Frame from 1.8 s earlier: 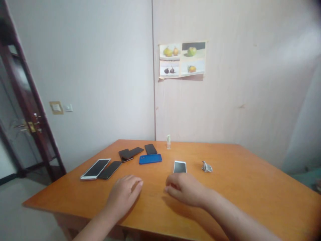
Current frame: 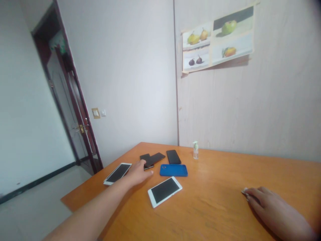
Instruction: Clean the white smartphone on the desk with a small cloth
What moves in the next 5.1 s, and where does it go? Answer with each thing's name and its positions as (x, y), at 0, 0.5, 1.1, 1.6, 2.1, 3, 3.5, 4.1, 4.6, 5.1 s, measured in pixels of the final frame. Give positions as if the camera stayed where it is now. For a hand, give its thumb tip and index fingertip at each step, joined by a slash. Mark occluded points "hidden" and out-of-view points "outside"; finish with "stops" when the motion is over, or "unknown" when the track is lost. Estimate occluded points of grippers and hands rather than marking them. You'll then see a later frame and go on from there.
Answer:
white smartphone: (165, 191) (165, 191) (184, 199) (200, 204) (200, 204) (200, 201) (209, 200) (211, 202) stops
small grey-white cloth: (245, 192) (244, 190) (244, 188) (244, 189) (244, 188) (247, 190) (240, 191) (239, 194) (232, 194) (221, 193)
blue phone case: (174, 170) (174, 170) (174, 170) (177, 169) (175, 172) (180, 175) stops
left hand: (153, 172)/(147, 164) (173, 177)/(168, 171) (195, 196)/(188, 188) (179, 174)/(176, 172) (176, 180)/(173, 184) (206, 212)/(192, 189) (219, 226)/(205, 193) (215, 227)/(207, 192) (216, 231)/(205, 192) (216, 231)/(208, 193)
right hand: (248, 197)/(244, 196) (248, 195)/(245, 196) (248, 194)/(243, 193) (247, 194)/(242, 193) (248, 193)/(243, 193) (249, 193)/(250, 197) (241, 189)/(241, 196) (239, 190)/(235, 188) (236, 195)/(231, 196) (225, 192)/(223, 195)

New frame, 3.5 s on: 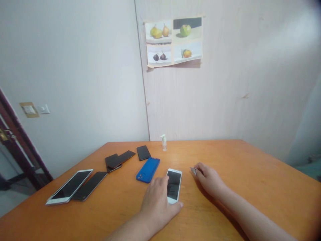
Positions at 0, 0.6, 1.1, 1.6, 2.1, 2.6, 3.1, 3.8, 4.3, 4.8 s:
small grey-white cloth: (194, 171) (192, 174) (189, 176) (182, 177) (181, 177) (176, 182) (179, 178) (180, 178) (164, 195) (165, 194)
left hand: (179, 205)/(169, 180) (176, 207)/(171, 180) (176, 210)/(169, 180) (176, 209)/(171, 180) (177, 210)/(170, 178) (175, 208)/(171, 179) (174, 208)/(170, 178) (175, 207)/(164, 182) (172, 203)/(162, 195) (172, 203)/(162, 195)
right hand: (195, 170)/(195, 175) (193, 171)/(191, 170) (191, 175)/(188, 177) (184, 176)/(183, 178) (184, 180)/(179, 179) (180, 192)/(174, 180) (181, 189)/(175, 178) (184, 184)/(180, 174) (172, 203)/(163, 192) (173, 196)/(165, 185)

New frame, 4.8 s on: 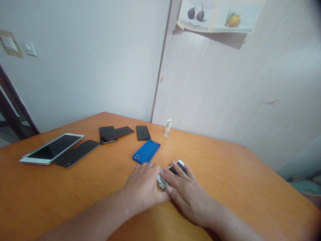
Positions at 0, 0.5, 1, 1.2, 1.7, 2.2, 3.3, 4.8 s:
small grey-white cloth: (162, 181) (163, 181) (170, 181) (184, 171) (183, 184) (173, 193) (173, 176) (163, 176)
right hand: (171, 186)/(163, 171) (171, 191)/(164, 173) (176, 199)/(170, 176) (180, 192)/(179, 169) (181, 208)/(180, 177) (177, 217)/(170, 186) (179, 192)/(171, 176) (173, 184)/(164, 170)

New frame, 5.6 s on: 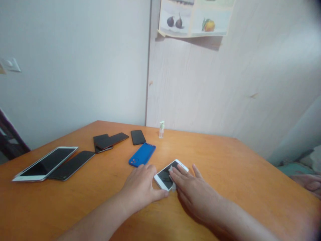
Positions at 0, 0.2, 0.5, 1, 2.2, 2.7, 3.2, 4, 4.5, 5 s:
small grey-white cloth: (173, 179) (174, 178) (183, 168) (172, 179) (178, 169) (171, 177) (168, 177) (171, 169) (170, 167) (167, 169)
left hand: (166, 194)/(155, 180) (167, 194)/(155, 181) (167, 195)/(156, 180) (167, 193)/(162, 178) (167, 194)/(161, 177) (166, 192)/(161, 180) (164, 189)/(163, 176) stops
right hand: (181, 188)/(170, 174) (181, 185)/(171, 183) (187, 168)/(184, 169) (177, 181)/(174, 184) (179, 172)/(180, 175) (175, 179)/(175, 181) (174, 178)/(172, 178) (174, 179)/(167, 169) (175, 180)/(167, 164) (174, 183)/(165, 166)

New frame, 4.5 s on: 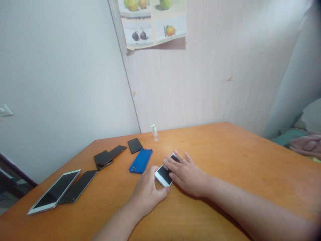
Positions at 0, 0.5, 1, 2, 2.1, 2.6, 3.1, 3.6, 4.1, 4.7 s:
small grey-white cloth: (166, 165) (164, 168) (160, 172) (164, 171) (172, 161) (173, 161) (172, 164) (166, 171) (162, 174) (170, 163)
left hand: (166, 187)/(163, 175) (166, 187)/(163, 175) (165, 188)/(163, 175) (165, 186)/(162, 174) (165, 186)/(161, 174) (162, 182)/(157, 172) (161, 182)/(157, 171) (161, 182)/(157, 172) (161, 182)/(157, 171) (163, 185)/(161, 173)
right hand: (172, 175)/(164, 163) (172, 179)/(162, 165) (170, 181)/(159, 168) (172, 182)/(163, 167) (175, 175)/(169, 161) (176, 177)/(170, 164) (175, 180)/(169, 167) (173, 182)/(165, 170) (172, 182)/(163, 171) (174, 175)/(167, 165)

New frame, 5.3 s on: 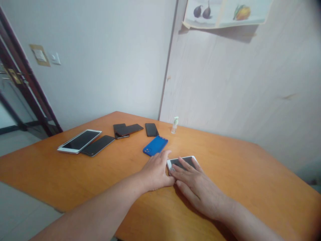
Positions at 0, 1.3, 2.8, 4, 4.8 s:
small grey-white cloth: (172, 170) (177, 164) (192, 161) (197, 171) (192, 173)
left hand: (173, 179)/(172, 154) (174, 179)/(173, 151) (174, 179)/(175, 164) stops
right hand: (179, 182)/(168, 170) (182, 174)/(177, 161) (197, 171)/(191, 158) (198, 186)/(192, 172) (191, 191)/(185, 173)

